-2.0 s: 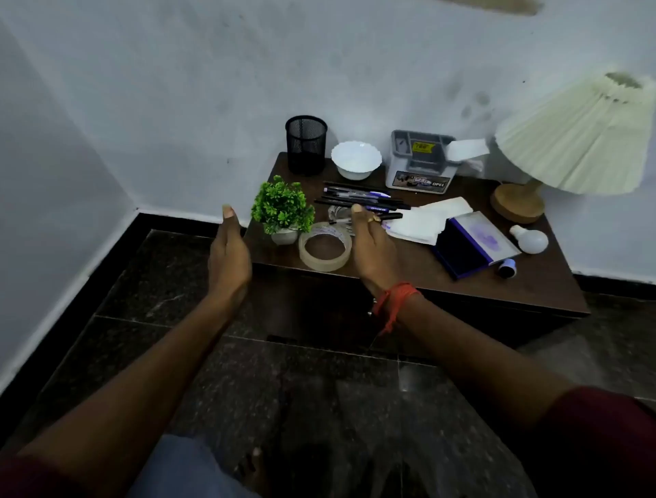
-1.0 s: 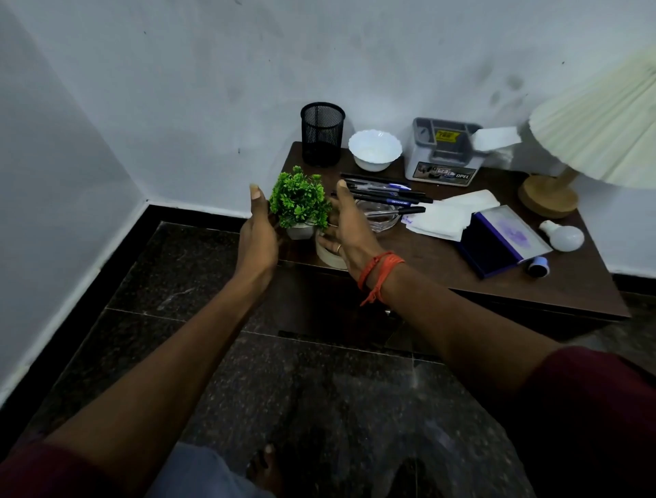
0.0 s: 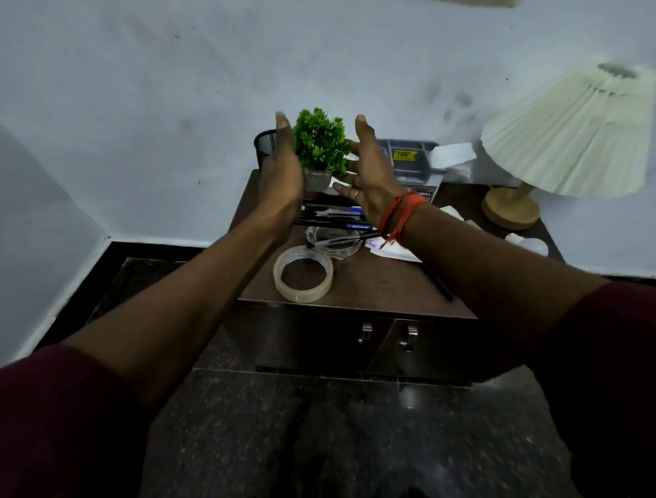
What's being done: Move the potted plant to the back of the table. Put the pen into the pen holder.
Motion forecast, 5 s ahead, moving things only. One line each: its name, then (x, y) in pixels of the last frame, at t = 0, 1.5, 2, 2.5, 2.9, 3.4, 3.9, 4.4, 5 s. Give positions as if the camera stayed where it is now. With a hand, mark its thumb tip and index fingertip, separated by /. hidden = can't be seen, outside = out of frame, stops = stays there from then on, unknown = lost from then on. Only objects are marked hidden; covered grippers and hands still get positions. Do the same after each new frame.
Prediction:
small green potted plant: (320, 147) (336, 156) stops
bunch of black pens: (338, 230) (338, 230) (338, 230) (338, 230) (338, 230) (338, 230) (363, 230) (361, 230) (351, 231)
left hand: (286, 110)/(306, 139) (314, 120)/(312, 138) (303, 84)/(297, 134) (307, 59)/(317, 117) (348, 131)/(350, 184) (354, 220)/(355, 212) (344, 229)/(359, 215) (348, 234)/(360, 220) (346, 235)/(353, 220)

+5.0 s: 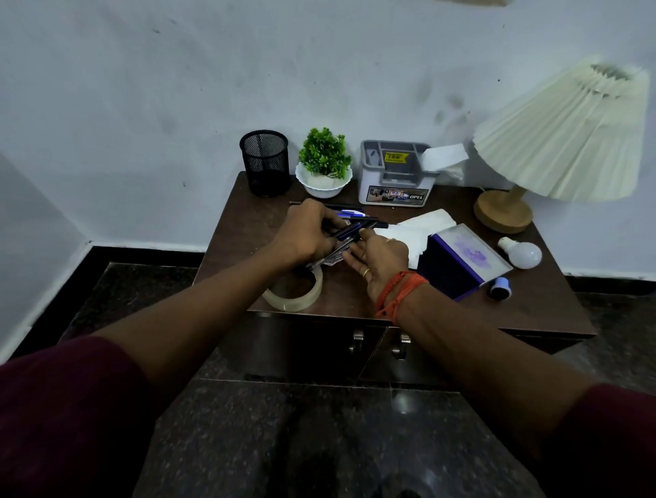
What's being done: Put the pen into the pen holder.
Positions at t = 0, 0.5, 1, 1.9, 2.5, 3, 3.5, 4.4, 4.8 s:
bunch of black pens: (340, 237) (305, 220) (272, 167) (263, 111) (266, 144) stops
black pen: (333, 220) (333, 220) (333, 220) (333, 220) (333, 220) (333, 220) (333, 220) (333, 220) (359, 222)
left hand: (336, 240)/(344, 225) (315, 219)/(312, 204) (281, 169)/(271, 152) (269, 118)/(260, 95) (272, 134)/(264, 110) (270, 131)/(267, 109) (289, 144)/(283, 124) (364, 217)/(367, 204) (361, 221)/(371, 211)
right hand: (356, 233)/(354, 233) (329, 203)/(326, 202) (285, 148)/(283, 143) (267, 104)/(268, 89) (279, 124)/(274, 112) (291, 131)/(287, 124) (318, 153)/(318, 148) (386, 216)/(390, 214) (367, 218)/(371, 217)

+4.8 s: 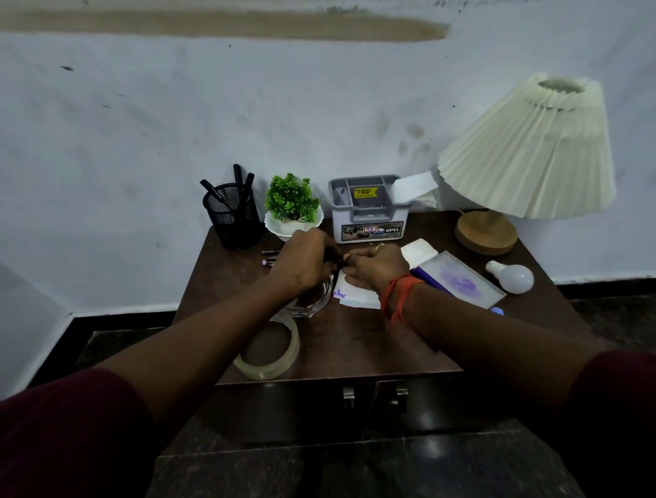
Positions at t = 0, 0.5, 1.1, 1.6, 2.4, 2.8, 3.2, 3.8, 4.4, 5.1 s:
black pen: (338, 262) (297, 214) (240, 180) (246, 200) (241, 194) stops
clear glass ashtray: (311, 295) (311, 295) (311, 295) (311, 295) (311, 295) (300, 286) (254, 283) (202, 311) stops
left hand: (335, 264)/(345, 252) (284, 218)/(289, 203) (218, 164)/(214, 152) (232, 194)/(222, 176) (255, 242)/(270, 264) (252, 252)/(268, 271) (204, 249)/(222, 268) (145, 274)/(170, 292) (167, 237)/(189, 269) (309, 227)/(307, 252)
right hand: (342, 260)/(345, 259) (284, 214)/(285, 210) (214, 151)/(211, 140) (237, 173)/(236, 168) (345, 253)/(342, 269) (324, 249)/(326, 277) (272, 244)/(280, 271) (220, 268)/(233, 288) (273, 252)/(265, 276) (332, 256)/(321, 272)

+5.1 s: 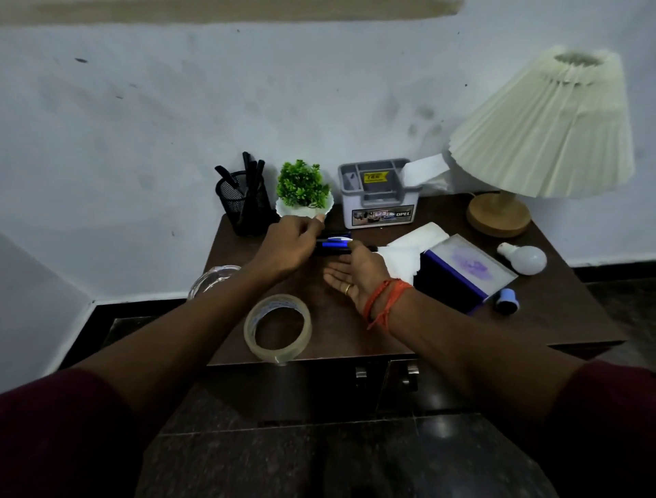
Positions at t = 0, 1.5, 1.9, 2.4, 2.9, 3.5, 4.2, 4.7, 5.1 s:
blue-capped and black pen pair: (330, 244) (328, 245) (314, 230) (261, 180) (228, 131) (235, 164) (246, 184) (250, 178) (250, 178)
left hand: (320, 213)/(319, 238) (318, 252)/(322, 240) (303, 240)/(306, 229) (257, 190)/(253, 177) (231, 155)/(224, 130) (237, 181)/(231, 159) (241, 181)/(232, 161) (286, 190)/(280, 181) (320, 223)/(318, 212)
right hand: (344, 241)/(332, 257) (326, 245)/(315, 252) (311, 236)/(309, 239) (257, 186)/(259, 183) (234, 143)/(228, 129) (244, 168)/(243, 158) (257, 172)/(254, 164) (303, 187)/(306, 183) (337, 214)/(333, 215)

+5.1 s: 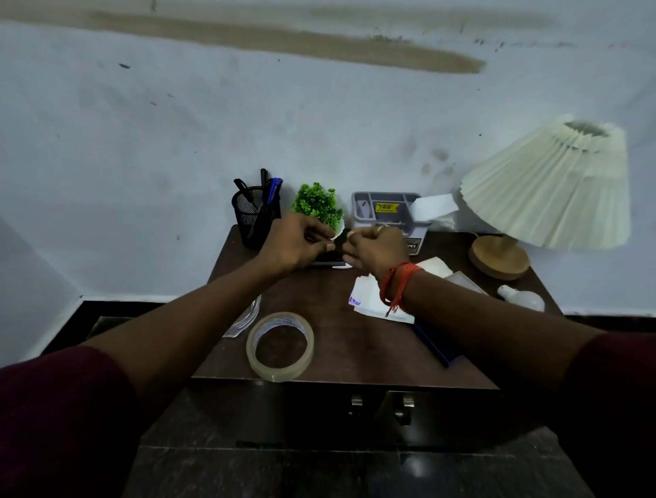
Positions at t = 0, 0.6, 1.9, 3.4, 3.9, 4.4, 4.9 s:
grey-white and black pen pair: (329, 264) (339, 260) (320, 281) (272, 199) (256, 170) (262, 189) (263, 199)
left hand: (333, 245)/(331, 234) (341, 264)/(352, 254) (325, 267)/(329, 252) (272, 195)/(267, 163) (257, 155)/(253, 131) (257, 186)/(256, 162) (257, 193)/(258, 167)
right hand: (350, 239)/(347, 239) (358, 258)/(346, 259) (348, 262)/(332, 259) (274, 185)/(276, 178) (259, 150)/(262, 142) (262, 173)/(264, 164) (276, 183)/(273, 175)

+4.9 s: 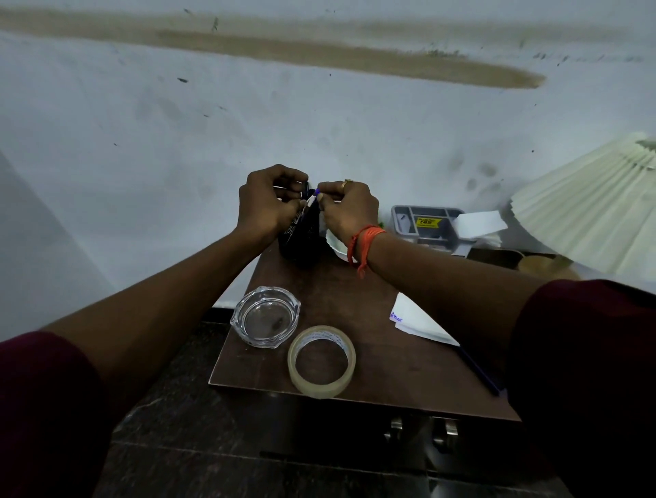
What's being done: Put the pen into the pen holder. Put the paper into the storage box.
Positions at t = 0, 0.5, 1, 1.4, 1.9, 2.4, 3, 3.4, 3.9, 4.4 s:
stack of white paper slips: (421, 320) (421, 320) (421, 320) (421, 320) (421, 320) (421, 320) (421, 320) (415, 317) (416, 326) (418, 293)
left hand: (302, 206)/(305, 181) (326, 229)/(330, 207) (391, 273)/(393, 256) (444, 308)/(447, 294) (441, 319)/(439, 306) (423, 337)/(430, 338) (427, 338)/(432, 338) (429, 338)/(432, 337) (430, 342)/(429, 339) (412, 309)/(411, 313)
right hand: (321, 196)/(317, 188) (361, 211)/(356, 207) (476, 251)/(465, 250) (531, 283)/(521, 277) (495, 290)/(486, 287) (434, 290)/(428, 286) (426, 302)/(425, 292) (420, 302)/(427, 290) (416, 316)/(421, 305) (429, 280)/(428, 266)

